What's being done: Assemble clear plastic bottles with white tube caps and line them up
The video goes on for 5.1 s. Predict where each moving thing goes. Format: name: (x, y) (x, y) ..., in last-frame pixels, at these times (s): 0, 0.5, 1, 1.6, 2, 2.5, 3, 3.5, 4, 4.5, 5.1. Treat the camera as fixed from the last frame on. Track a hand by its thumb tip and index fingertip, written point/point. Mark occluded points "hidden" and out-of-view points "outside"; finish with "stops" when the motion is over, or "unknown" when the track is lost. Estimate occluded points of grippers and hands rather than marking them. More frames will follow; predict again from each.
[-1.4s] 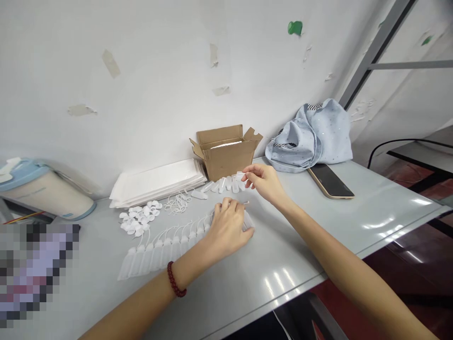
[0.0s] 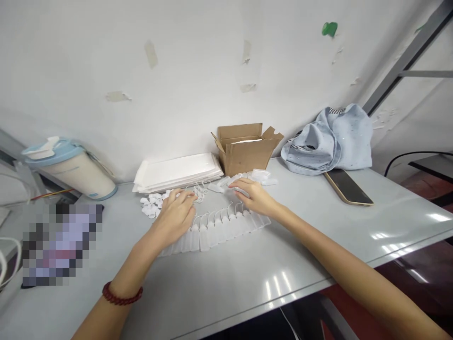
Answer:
clear plastic bottle: (221, 189) (215, 188) (239, 183) (231, 200) (222, 209) (221, 213) (224, 210) (224, 205) (228, 208) (223, 215) (225, 208)
white tube cap: hidden hidden (190, 186) (193, 190) (214, 204) (212, 208) (218, 202) (219, 198) (223, 196) (221, 201) (220, 197)
left hand: (192, 206)/(200, 201) (195, 207)/(204, 199) (185, 195)/(192, 180) (193, 194)/(196, 187) (209, 210)/(218, 207) (209, 209)/(216, 208) (211, 216)/(222, 206) (215, 221)/(225, 210) (216, 223)/(227, 208) (222, 220)/(228, 204) (222, 222)/(230, 208)
right hand: (237, 192)/(227, 191) (219, 192)/(213, 195) (241, 186)/(233, 182) (228, 207)/(222, 197) (223, 217)/(217, 206) (223, 221)/(215, 211) (223, 216)/(217, 206) (226, 208)/(219, 199) (226, 204)/(221, 196) (225, 206)/(217, 200) (223, 209)/(214, 201)

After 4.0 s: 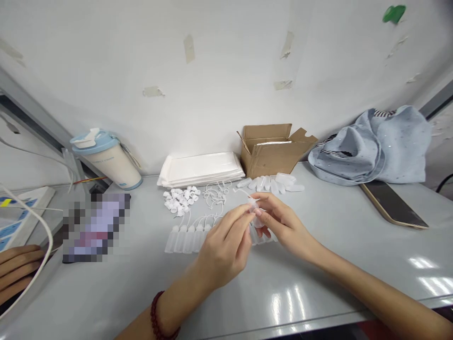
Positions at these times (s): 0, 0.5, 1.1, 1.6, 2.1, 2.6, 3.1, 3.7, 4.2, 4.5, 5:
clear plastic bottle: (256, 213) (252, 221) (254, 214) (253, 215) (248, 223) (195, 280) (173, 304) (172, 294) stops
white tube cap: (251, 200) (248, 205) (246, 200) (248, 201) (243, 205) (197, 255) (180, 271) (181, 265) (177, 272) stops
left hand: (244, 228)/(259, 215) (249, 226)/(259, 210) (248, 227)/(259, 214) (249, 226)/(257, 207) (243, 227)/(251, 210) (192, 284)/(201, 259) (165, 312)/(181, 280) (169, 301)/(187, 271) (199, 225)/(206, 212) (212, 203)/(225, 202) (211, 205)/(225, 203)
right hand: (255, 209)/(247, 199) (255, 211)/(244, 203) (250, 214)/(240, 204) (251, 217)/(238, 207) (249, 220)/(236, 218) (250, 217)/(242, 210) (252, 212)/(246, 207) (257, 205)/(252, 201) (266, 187)/(261, 184) (268, 188)/(260, 183) (269, 191)/(255, 189)

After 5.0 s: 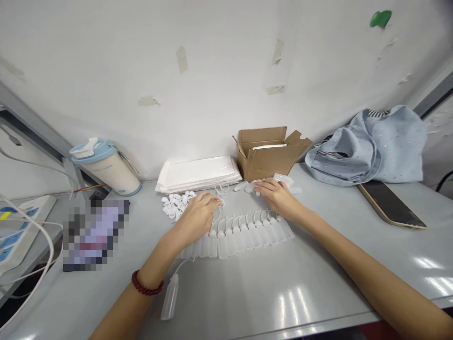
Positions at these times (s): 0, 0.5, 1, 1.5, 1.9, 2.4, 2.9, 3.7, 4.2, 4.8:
clear plastic bottle: hidden (260, 189) (261, 190) (239, 216) (237, 220) (240, 222) (237, 225) (241, 228) (212, 274) (183, 303)
white tube cap: hidden (215, 203) (201, 191) (223, 215) (227, 218) (233, 220) (232, 220) (238, 214) (212, 248) (188, 275)
left hand: (208, 210)/(223, 208) (208, 211)/(220, 210) (201, 196)/(205, 192) (224, 211)/(224, 213) (230, 216)/(233, 218) (236, 221)/(240, 219) (234, 221)/(233, 234) (246, 240)/(245, 217) (208, 286)/(215, 254) (173, 313)/(190, 283)
right hand: (267, 194)/(253, 192) (274, 197)/(255, 195) (270, 190)/(256, 189) (246, 222)/(234, 212) (247, 229)/(231, 217) (247, 229)/(231, 215) (248, 232)/(230, 218) (245, 221)/(231, 218) (241, 232)/(230, 227) (251, 206)/(247, 209)

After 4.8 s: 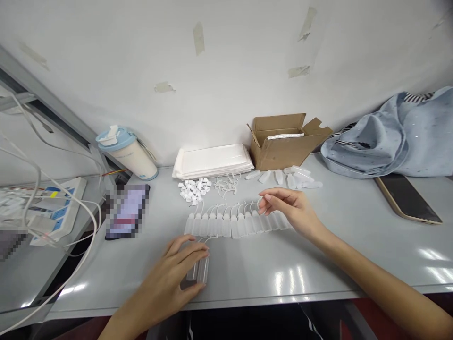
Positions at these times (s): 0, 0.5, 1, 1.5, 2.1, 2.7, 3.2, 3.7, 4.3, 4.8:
clear plastic bottle: hidden hidden hidden hidden (263, 177) (265, 177) (281, 176) (261, 201) (257, 210) (258, 206)
white tube cap: hidden hidden hidden hidden hidden (238, 191) (229, 188) (245, 198) (243, 200) (253, 201)
left hand: (195, 275)/(208, 255) (196, 274)/(209, 252) (206, 252)/(212, 234) (216, 188)/(221, 189) (225, 194)/(236, 194) (234, 200)/(242, 194) (229, 188)/(231, 189) (243, 200)/(244, 199) (242, 203)/(246, 202) (248, 213)/(260, 205)
right hand: (265, 195)/(260, 197) (269, 191)/(264, 192) (269, 190)/(265, 192) (279, 179)/(273, 179) (286, 185)/(266, 177) (279, 182)/(261, 177) (280, 179)/(271, 175) (259, 208)/(265, 206) (255, 217)/(257, 207) (255, 214)/(249, 196)

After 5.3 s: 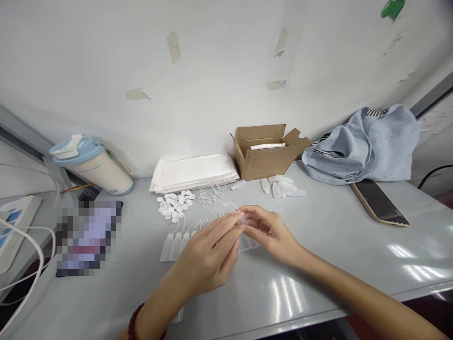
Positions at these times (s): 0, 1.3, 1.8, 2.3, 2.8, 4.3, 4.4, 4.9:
clear plastic bottle: (243, 222) (244, 231) (245, 229) (241, 227) (238, 243) (186, 306) stops
white tube cap: (239, 213) (240, 215) (240, 215) (238, 216) (239, 221) (190, 281) stops
left hand: (233, 240)/(247, 228) (234, 237)/(246, 219) (237, 239)/(245, 218) (235, 236)/(244, 223) (235, 245)/(244, 228) (192, 257)/(200, 245) (197, 229)/(206, 223) (211, 220)/(224, 220)
right hand: (241, 227)/(236, 213) (245, 222)/(237, 217) (246, 219)/(238, 216) (242, 231)/(234, 223) (240, 240)/(228, 233) (250, 207)/(248, 209) (253, 201)/(252, 204) (259, 193)/(251, 191)

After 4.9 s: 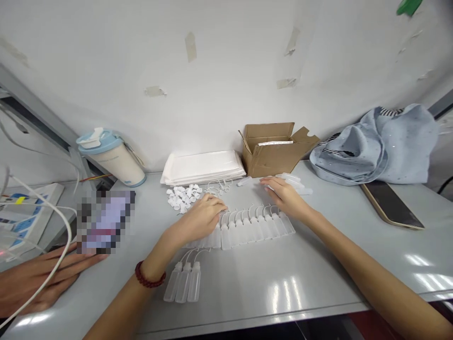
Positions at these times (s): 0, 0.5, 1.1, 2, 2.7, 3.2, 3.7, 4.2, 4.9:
clear plastic bottle: (246, 181) (246, 181) (244, 218) (245, 220) (246, 219) (247, 215) (244, 219) (242, 219) (247, 219)
white tube cap: hidden (222, 200) (230, 212) (235, 211) (235, 212) (239, 207) (236, 209) (235, 213) (241, 208)
left hand: (217, 212)/(229, 213) (216, 209)/(229, 207) (228, 211)/(232, 209) (232, 216)/(240, 217) (234, 215)/(236, 214) (235, 222)/(247, 217) (233, 218)/(238, 208) (240, 224)/(245, 211) (238, 223)/(244, 213)
right hand: (265, 188)/(257, 187) (253, 184)/(241, 182) (246, 225)/(237, 216) (245, 226)/(238, 214) (247, 227)/(239, 215) (249, 223)/(243, 204) (248, 223)/(243, 214) (249, 227)/(242, 218) (253, 221)/(244, 207)

